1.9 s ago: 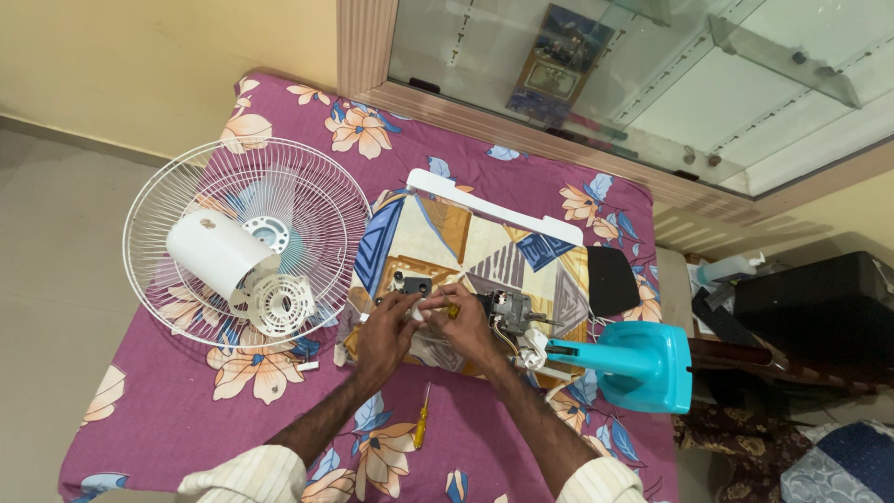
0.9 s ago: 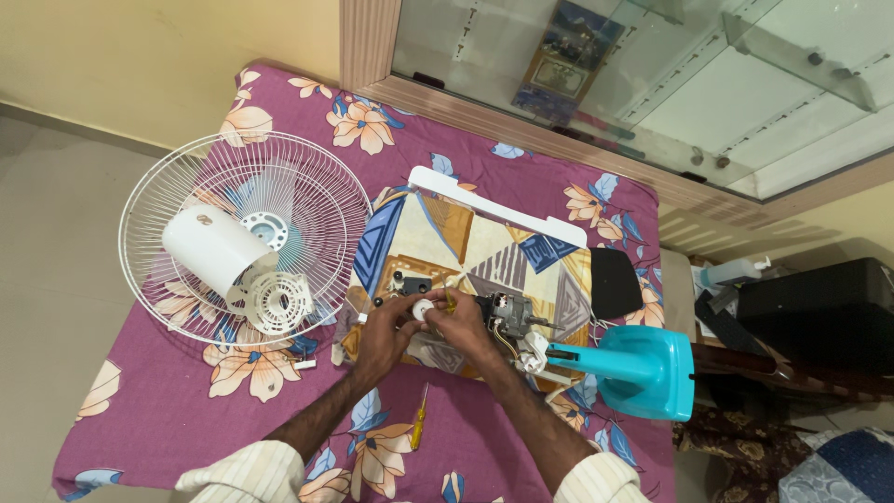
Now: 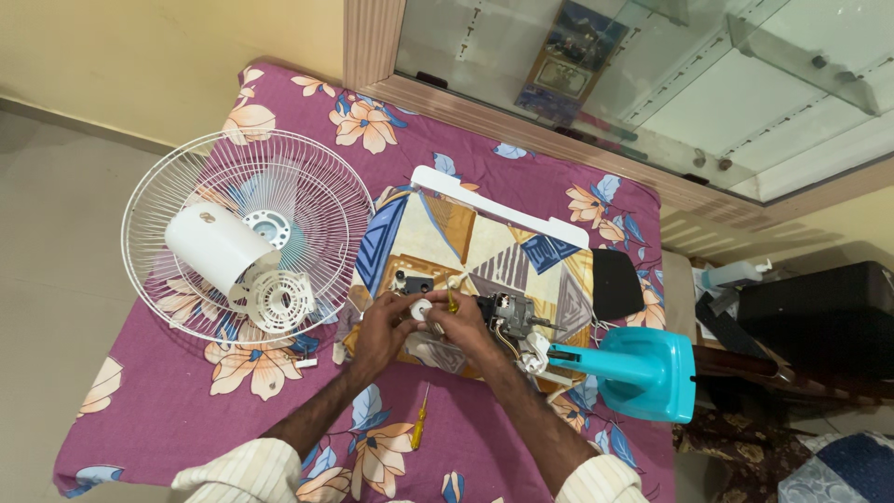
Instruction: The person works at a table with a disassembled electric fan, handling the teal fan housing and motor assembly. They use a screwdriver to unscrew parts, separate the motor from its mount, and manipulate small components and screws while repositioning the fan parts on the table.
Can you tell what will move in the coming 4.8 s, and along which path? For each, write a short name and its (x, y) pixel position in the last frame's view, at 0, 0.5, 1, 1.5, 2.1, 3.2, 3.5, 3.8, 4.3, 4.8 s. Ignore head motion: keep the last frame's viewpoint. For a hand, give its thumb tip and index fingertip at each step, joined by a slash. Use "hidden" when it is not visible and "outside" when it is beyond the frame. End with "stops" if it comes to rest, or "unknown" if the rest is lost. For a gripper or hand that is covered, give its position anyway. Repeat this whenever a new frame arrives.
yellow-handled screwdriver: (453, 302) (440, 303) (454, 309) (460, 331) (559, 343) (560, 315) (564, 319) (566, 328) (568, 340) (564, 336)
left hand: (422, 326)/(422, 296) (418, 329)/(418, 300) (417, 327)/(408, 299) (418, 330)/(411, 301) (469, 336)/(462, 299) (478, 336)/(472, 301) (480, 338)/(472, 299) (480, 343)/(476, 302) (473, 336)/(467, 301) (470, 334)/(465, 298)
right hand: (428, 315)/(428, 300) (420, 313)/(420, 305) (432, 316)/(432, 306) (442, 335)/(439, 324) (537, 327)/(550, 308) (539, 300)/(537, 296) (541, 310)/(537, 300) (538, 325)/(535, 310) (538, 338)/(536, 322) (546, 338)/(542, 316)

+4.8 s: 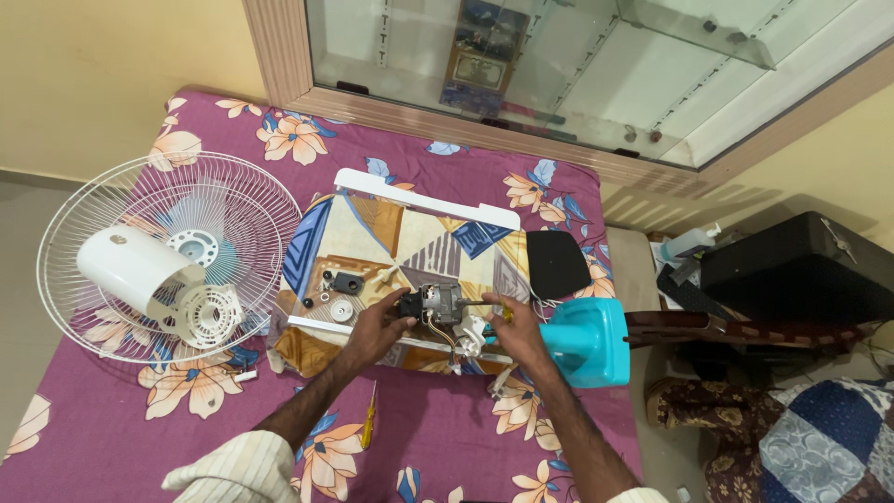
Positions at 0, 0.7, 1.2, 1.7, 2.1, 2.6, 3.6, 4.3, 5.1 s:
yellow-handled screwdriver: (506, 312) (509, 359) (500, 352) (491, 346) (501, 333) (497, 325) (496, 324) (519, 338) (528, 329)
white plastic motor mount: (471, 334) (471, 339) (471, 335) (470, 339) (475, 348) (476, 354) (477, 346) (476, 337) (478, 330)
left hand: (413, 322)/(407, 288) (416, 325)/(405, 298) (416, 324)/(404, 299) (419, 324)/(402, 301) (430, 337)/(410, 342) (453, 354)/(450, 346) (468, 363)/(468, 342) (472, 349)/(474, 325) (481, 340)/(484, 325)
right hand: (487, 316)/(483, 295) (498, 353)/(499, 324) (473, 368)/(484, 318) (479, 346)/(480, 345) (488, 342)/(494, 347) (488, 334)/(493, 341) (488, 324)/(491, 325) (497, 344)/(497, 338) (503, 333)/(508, 319)

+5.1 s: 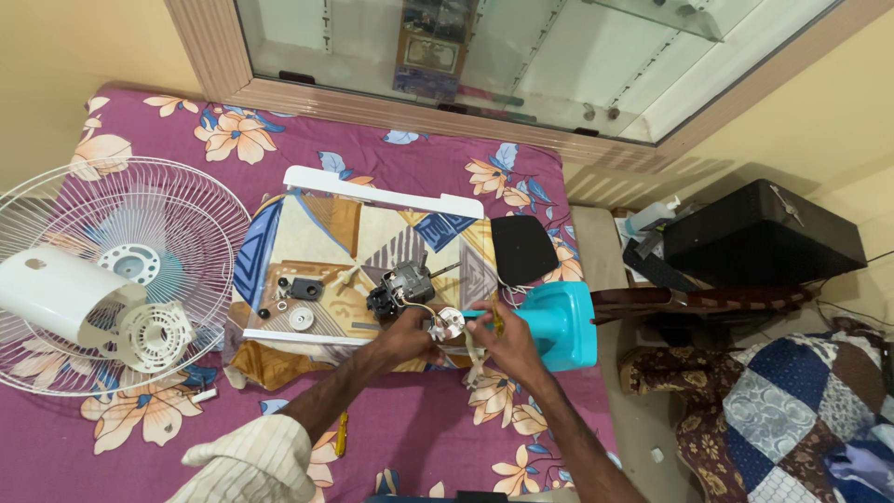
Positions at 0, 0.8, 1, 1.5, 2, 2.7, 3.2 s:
yellow-handled screwdriver: (496, 320) (485, 337) (485, 334) (483, 333) stops
right hand: (472, 327)/(476, 311) (489, 337)/(490, 336) (489, 331)/(488, 335) (488, 332)/(488, 338) (481, 330)/(486, 329) (482, 333)/(482, 321) (477, 331)/(477, 322)

